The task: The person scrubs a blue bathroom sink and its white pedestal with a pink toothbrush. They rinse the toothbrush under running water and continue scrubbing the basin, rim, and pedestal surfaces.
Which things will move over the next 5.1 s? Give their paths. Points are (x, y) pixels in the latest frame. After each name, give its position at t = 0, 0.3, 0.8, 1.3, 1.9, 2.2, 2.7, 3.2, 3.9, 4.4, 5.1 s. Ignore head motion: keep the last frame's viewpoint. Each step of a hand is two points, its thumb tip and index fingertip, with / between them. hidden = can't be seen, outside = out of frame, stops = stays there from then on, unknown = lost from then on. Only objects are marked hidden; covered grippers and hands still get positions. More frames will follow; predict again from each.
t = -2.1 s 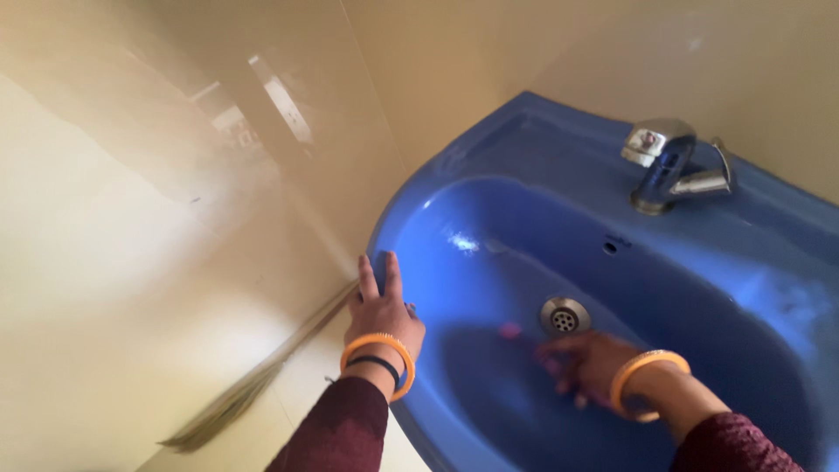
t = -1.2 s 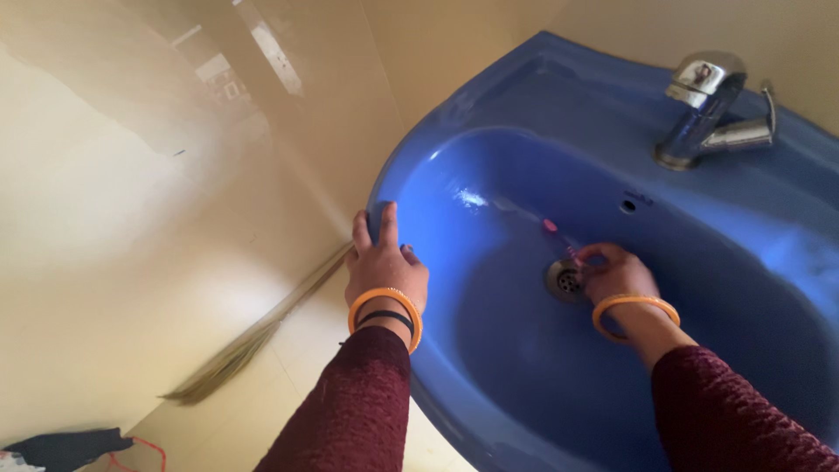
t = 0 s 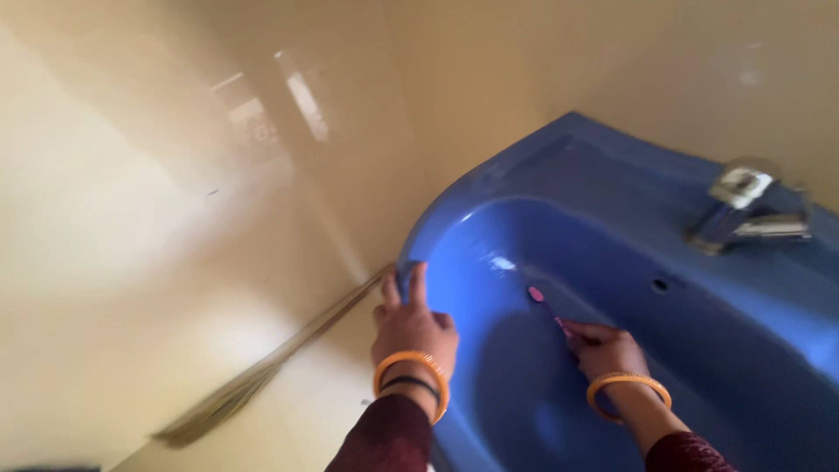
pink toothbrush: (562, 325) (604, 331) (600, 301) (609, 295) (634, 303) (666, 311) (662, 336) (643, 323) (628, 299) (614, 291) (600, 312)
left hand: (435, 314)/(419, 263) (437, 321)/(416, 268) (430, 319)/(415, 264) (433, 320)/(418, 266) (433, 318)/(415, 262) (436, 316)/(418, 257) (415, 329)/(407, 256) (421, 322)/(410, 251) stops
right hand: (574, 334)/(569, 322) (603, 345)/(599, 324) (627, 331)/(605, 296) (631, 337)/(626, 315) (662, 356)/(644, 313) (693, 373)/(674, 331) (701, 387)/(674, 334) (676, 369)/(653, 320) (652, 351)/(636, 308) (644, 347)/(623, 301) (627, 343)/(616, 305)

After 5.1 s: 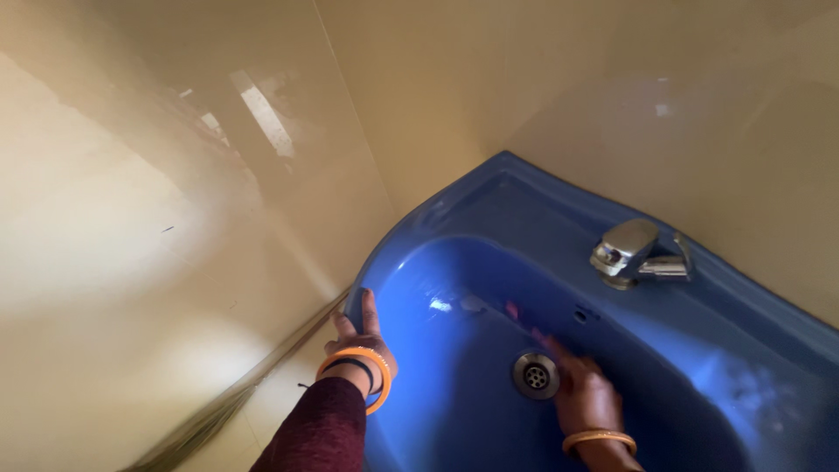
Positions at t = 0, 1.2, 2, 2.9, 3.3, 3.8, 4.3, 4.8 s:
pink toothbrush: (539, 338) (494, 299) (483, 290) (652, 358) (673, 348) (726, 329) (585, 355) outside
left hand: (373, 358)/(360, 289) (350, 369)/(359, 351) (368, 355)/(361, 293) (378, 363)/(374, 297) (371, 375)/(377, 305) (384, 395)/(381, 324) (582, 334)/(571, 319) (669, 438)/(668, 407)
right hand: (562, 366)/(552, 331) (513, 316)/(506, 294) (500, 318)/(488, 293) (681, 371)/(663, 361) (735, 374)/(697, 357) (790, 347)/(717, 321) (652, 436)/(645, 357) (765, 416)/(777, 388)

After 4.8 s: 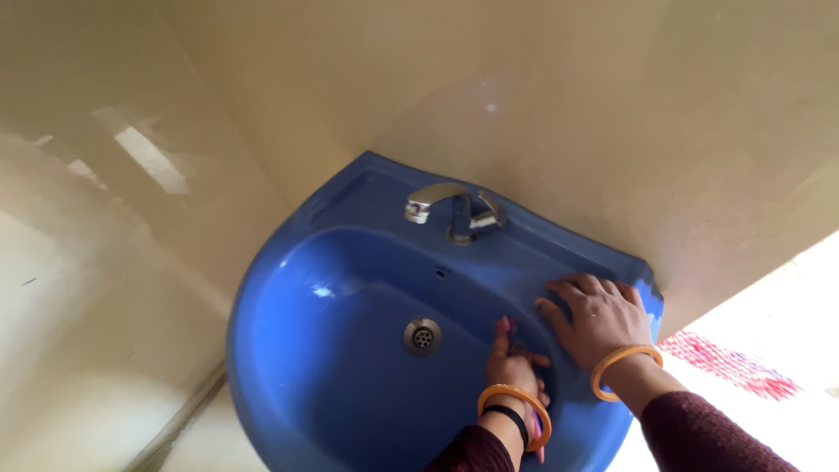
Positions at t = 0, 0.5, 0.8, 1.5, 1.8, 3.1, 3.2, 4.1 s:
pink toothbrush: (523, 383) (476, 314) (501, 322) (507, 344) (394, 259) (397, 296) (410, 304) (442, 320)
left hand: (509, 350)/(510, 329) (446, 291)/(462, 290) (481, 316)/(511, 329) (511, 348)/(513, 374) (424, 292)/(440, 304) (389, 285)/(397, 289) (402, 286)/(410, 292) (400, 285)/(417, 285)
right hand: (542, 304)/(553, 286) (545, 294)/(555, 282) (549, 292)/(559, 280) (558, 281)/(559, 278) (557, 283)/(561, 281) (549, 288)/(557, 267) (550, 289)/(557, 269) (551, 286)/(561, 276)

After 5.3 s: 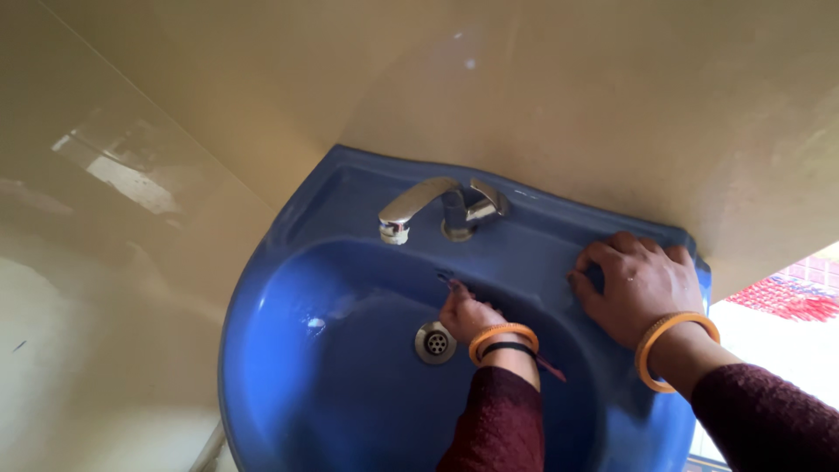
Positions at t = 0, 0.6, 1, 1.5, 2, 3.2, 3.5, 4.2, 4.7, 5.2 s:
pink toothbrush: (501, 328) (479, 321) (443, 292) (448, 295) (537, 339) (542, 382) (507, 453) outside (497, 455) outside
left hand: (455, 286)/(465, 290) (437, 286)/(441, 291) (394, 264)/(409, 264) (395, 281)/(412, 283) (492, 314)/(488, 314) outside/(563, 447) outside outside outside outside
right hand: (574, 281)/(587, 272) (575, 276)/(588, 272) (580, 274)/(593, 270) (576, 268)/(590, 268) (576, 269)/(591, 265) (554, 401)/(543, 364) outside/(516, 446) outside outside/(524, 448) outside

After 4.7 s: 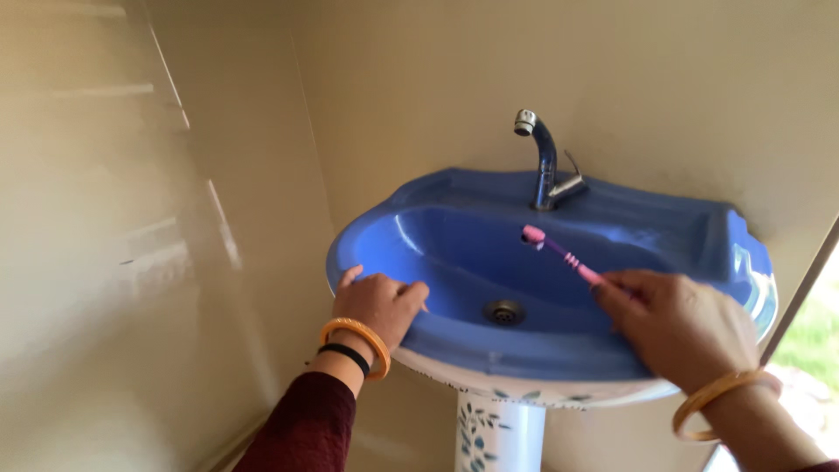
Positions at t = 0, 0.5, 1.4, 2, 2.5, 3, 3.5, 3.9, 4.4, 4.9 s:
pink toothbrush: (587, 273) (565, 312) (596, 386) outside outside (611, 447) (630, 418) (669, 373) (663, 368) (674, 376)
left hand: (416, 288)/(418, 317) (426, 328)/(425, 337) (475, 425)/(484, 400) (465, 393)/(453, 407) (454, 408)/(465, 402) (451, 439)/(467, 411) (452, 389)/(455, 392) (463, 381)/(459, 379) (502, 389)/(484, 432) (504, 394)/(490, 431)
right hand: (606, 290)/(609, 283) (570, 330)/(583, 344) (586, 418)/(592, 413) outside/(634, 471) outside (603, 460)/(628, 436) (629, 433)/(621, 428) (660, 391)/(637, 378) (654, 394)/(634, 398) (656, 382)/(635, 380)

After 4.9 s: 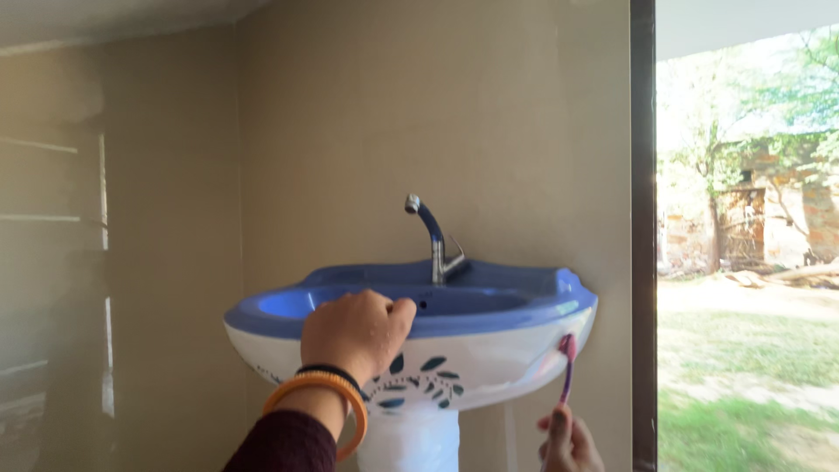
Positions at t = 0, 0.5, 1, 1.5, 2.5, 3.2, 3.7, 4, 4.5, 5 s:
pink toothbrush: (564, 399) (528, 408) (536, 414) (499, 408) (512, 400) (506, 415) (559, 409) (528, 424) (507, 441) (439, 443)
left hand: (394, 308)/(383, 361) (396, 307)/(384, 358) (393, 306)/(384, 354) (395, 305)/(384, 346) (486, 317)/(477, 328) (560, 313)/(501, 333) (553, 305)/(491, 329) (551, 305)/(494, 334) (538, 312)/(486, 342) (359, 307)/(346, 347)
right hand: (551, 406)/(536, 418) (523, 415)/(512, 419) (535, 421)/(522, 429) (513, 414)/(505, 418) (513, 389)/(506, 401) (516, 404)/(509, 403) (558, 413)/(560, 393) (539, 420)/(514, 412) (526, 443)/(511, 436) (460, 445)/(440, 444)

